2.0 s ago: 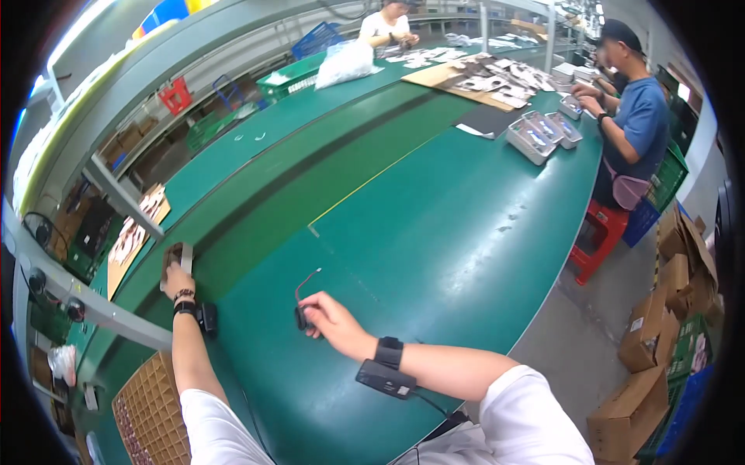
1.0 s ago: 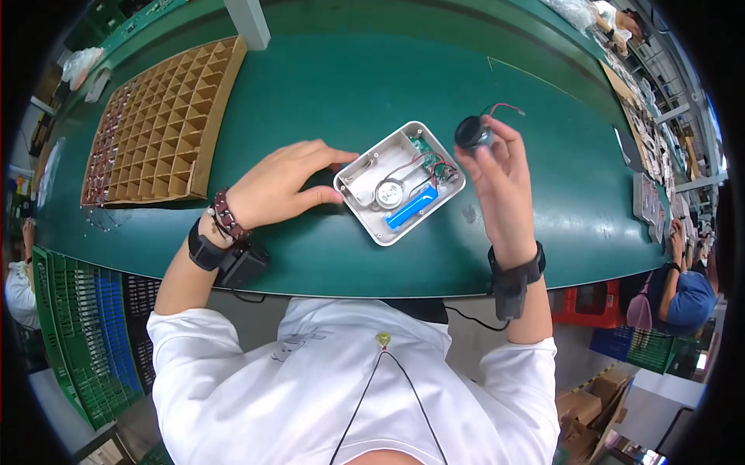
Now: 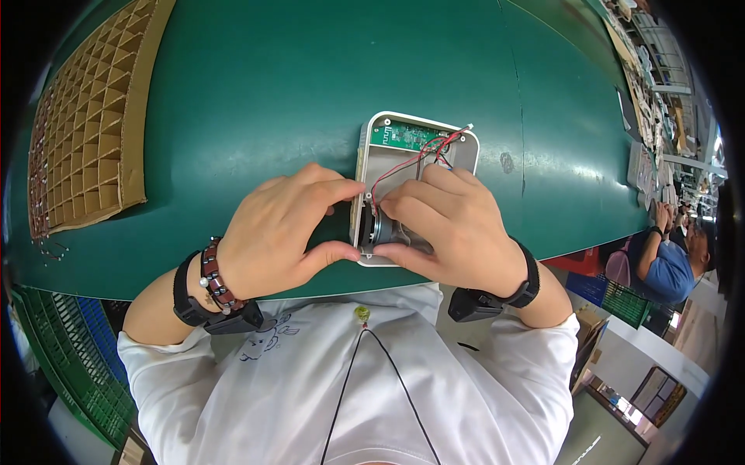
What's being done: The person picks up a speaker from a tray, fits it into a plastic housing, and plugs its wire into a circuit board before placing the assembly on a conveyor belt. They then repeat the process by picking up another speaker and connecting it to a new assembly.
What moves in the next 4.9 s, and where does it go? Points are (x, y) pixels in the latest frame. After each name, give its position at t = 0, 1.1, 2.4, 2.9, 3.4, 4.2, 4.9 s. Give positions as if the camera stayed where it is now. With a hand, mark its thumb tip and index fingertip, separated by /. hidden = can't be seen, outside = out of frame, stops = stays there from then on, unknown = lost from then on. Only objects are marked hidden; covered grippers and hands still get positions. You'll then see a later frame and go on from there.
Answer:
white plastic housing with circuit board and blue battery: (417, 189) (405, 181) (422, 210) (438, 227) (427, 211) (402, 175) (399, 183)
left hand: (354, 258)/(358, 187) (348, 260)/(356, 226) (415, 147)/(417, 120) (425, 137)/(410, 130) (395, 117)/(390, 103) (375, 137)/(386, 123) (377, 145)/(387, 129)
right hand: (389, 251)/(394, 213) (385, 245)/(392, 211) (463, 122)/(469, 113) (450, 133)/(460, 129) (417, 135)/(420, 133) (441, 170)/(438, 157) (432, 174)/(445, 165)

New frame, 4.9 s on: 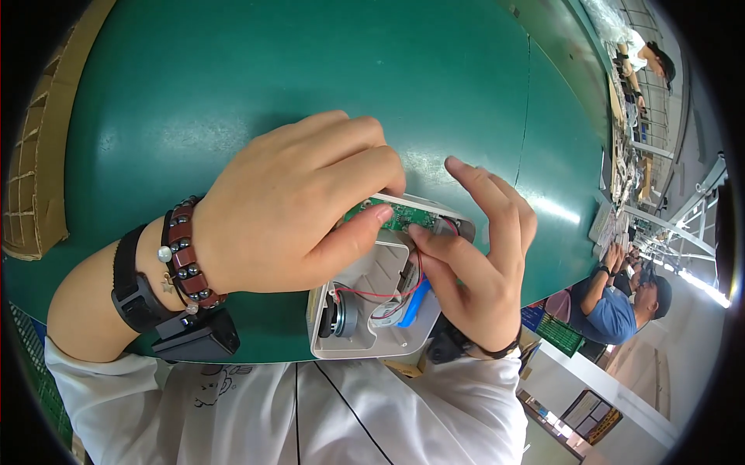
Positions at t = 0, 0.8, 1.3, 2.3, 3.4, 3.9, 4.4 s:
white plastic housing with circuit board and blue battery: (384, 277) (386, 247) (571, 168) (607, 188) stops
white plastic housing with circuit board and blue battery: hidden hidden hidden hidden hidden (446, 21) outside
round black speaker with red wire: hidden hidden hidden hidden (482, 130) (500, 124) (419, 323)
left hand: (360, 210)/(377, 191) (394, 187)/(391, 150) unknown
right hand: (416, 248)/(433, 242) (361, 345)/(363, 299) (561, 214)/(577, 190) (431, 226)/(454, 204) (455, 121)/(448, 102) (478, 112)/(492, 87) (376, 298)/(411, 238)

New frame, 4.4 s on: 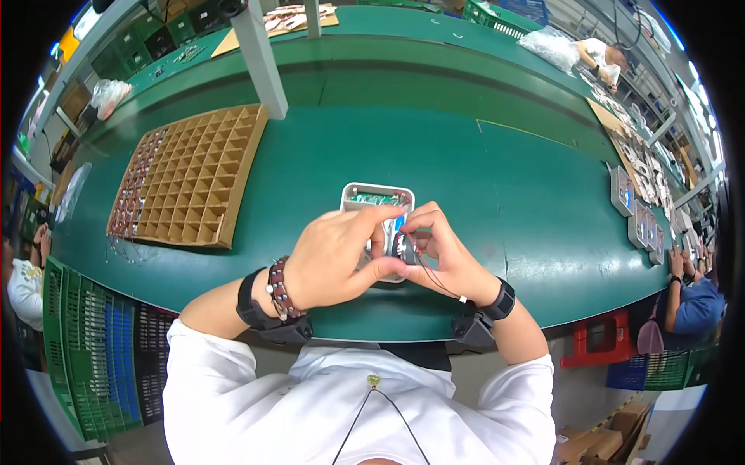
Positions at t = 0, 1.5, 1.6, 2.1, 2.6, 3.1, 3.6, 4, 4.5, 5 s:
white plastic housing with circuit board and blue battery: (376, 228) (396, 250) (396, 250) (392, 250) (390, 245) (388, 240) (382, 242) stops
round black speaker with red wire: (404, 248) (364, 267) (361, 266) (362, 266) (364, 271) (367, 270) (356, 261) stops
left hand: (396, 262)/(393, 233) (347, 298)/(349, 235) (346, 296)/(344, 250) (343, 300)/(346, 267) (340, 302)/(348, 273) (339, 298)/(345, 276) (341, 291)/(343, 266) (378, 228)/(373, 206) (373, 223)/(361, 220) (360, 193)/(360, 178)
right hand: (399, 269)/(403, 227) (377, 286)/(377, 255) (377, 286)/(376, 255) (372, 285)/(370, 257) (367, 292)/(374, 257) (368, 293)/(374, 259) (403, 223)/(410, 203) (401, 214)/(399, 204) (403, 226)/(398, 211) (401, 210)/(392, 202)

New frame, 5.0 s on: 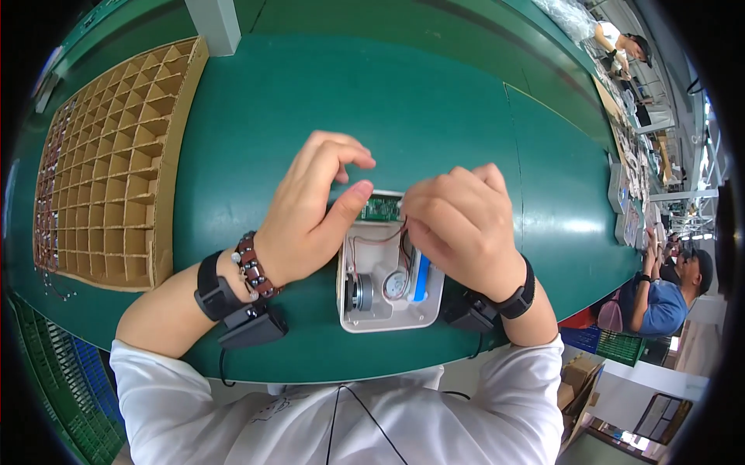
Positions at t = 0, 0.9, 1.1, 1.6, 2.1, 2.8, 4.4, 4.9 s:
white plastic housing with circuit board and blue battery: (390, 262) (390, 267) (386, 257) (382, 259) (390, 265) (515, 213) (620, 229) (620, 229)
round black speaker with red wire: (359, 292) (360, 301) (359, 295) (357, 296) (362, 297) (464, 213) hidden hidden
right hand: (421, 217)/(416, 213) (431, 240)/(422, 225) (431, 242)/(421, 228) (416, 246)/(423, 238) (416, 254)/(425, 239) (431, 246)/(441, 215) (355, 217)/(347, 215) (340, 223)/(332, 173)

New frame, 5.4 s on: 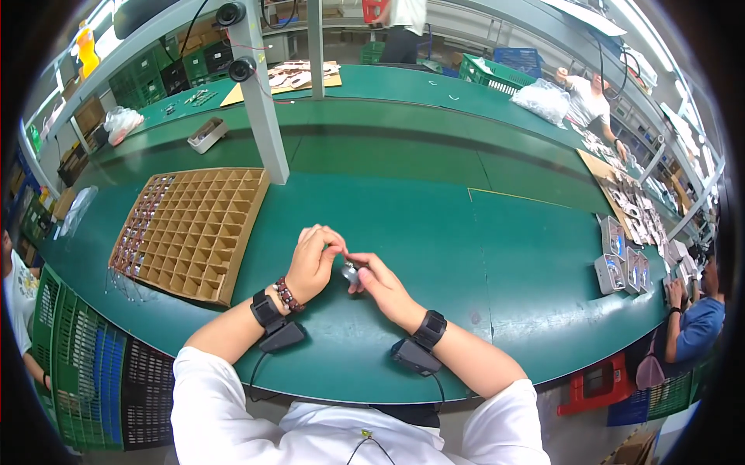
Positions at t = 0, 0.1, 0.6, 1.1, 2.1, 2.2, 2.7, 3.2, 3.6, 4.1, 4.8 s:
white plastic housing with circuit board and blue battery: (207, 135) (207, 135) (207, 135) (207, 135) (207, 135) (207, 135) (207, 135) (207, 135) (207, 135) (308, 125) (418, 234)
round black speaker with red wire: (352, 273) (343, 275) (349, 282) (356, 278) (341, 275) (340, 275) (367, 272) (392, 254) (470, 234) (448, 230) (474, 219)
left hand: (345, 248)/(340, 248) (338, 244)/(335, 249) (342, 255)/(339, 256) (343, 251)/(342, 251) (326, 256)/(333, 253) (331, 258)/(336, 261) (356, 255)/(356, 254) (363, 256)/(361, 246) (371, 235)/(367, 223) (306, 148)/(298, 131) (378, 260)/(379, 248)
right hand: (350, 279)/(346, 256) (346, 282)/(344, 264) (340, 299)/(345, 263) (344, 298)/(354, 256) (339, 273)/(337, 268) (340, 274)/(337, 267) (374, 261)/(362, 260) (400, 240)/(386, 243) (485, 226)/(469, 225) (463, 218)/(450, 220) (488, 211)/(475, 209)

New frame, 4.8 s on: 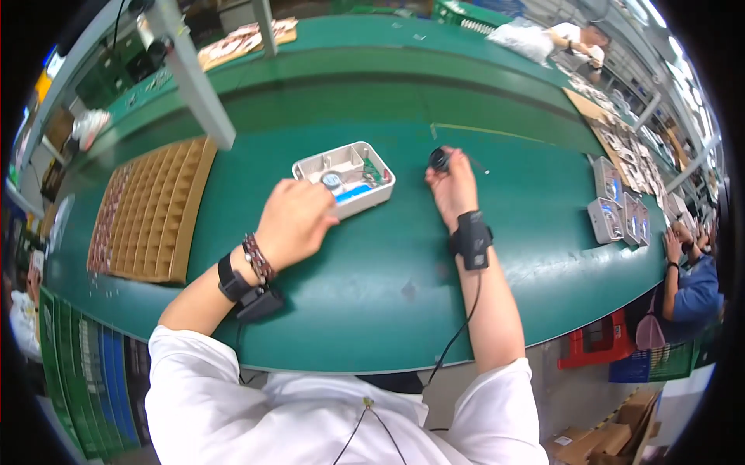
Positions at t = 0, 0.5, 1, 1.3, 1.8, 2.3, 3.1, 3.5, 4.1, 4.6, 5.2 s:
white plastic housing with circuit board and blue battery: (345, 181) (312, 270) (314, 274) (334, 277) (350, 284) (353, 287) (360, 291) (356, 287) (356, 286) (357, 289) (347, 288)
round black speaker with red wire: (440, 159) (440, 151) (326, 289) (330, 302) (336, 320) (333, 318) (335, 324) (335, 317) (336, 317) (335, 315) (325, 309)
left hand: (327, 216)/(325, 202) (295, 279)/(297, 249) (315, 314)/(309, 259) (314, 336)/(317, 273) (316, 337)/(319, 282) (318, 337)/(318, 310) (311, 333)/(322, 331) (298, 325)/(321, 330) (312, 331)/(325, 332) (299, 317)/(325, 325) (350, 257)/(341, 244)
right hand: (456, 149)/(441, 148) (455, 149)/(447, 136) (332, 314)/(335, 276) (334, 328)/(342, 295) (333, 343)/(347, 313) (329, 343)/(347, 316) (333, 344)/(344, 313) (334, 340)/(342, 310) (332, 338)/(341, 307) (359, 299)/(361, 272) (352, 248)/(356, 215)

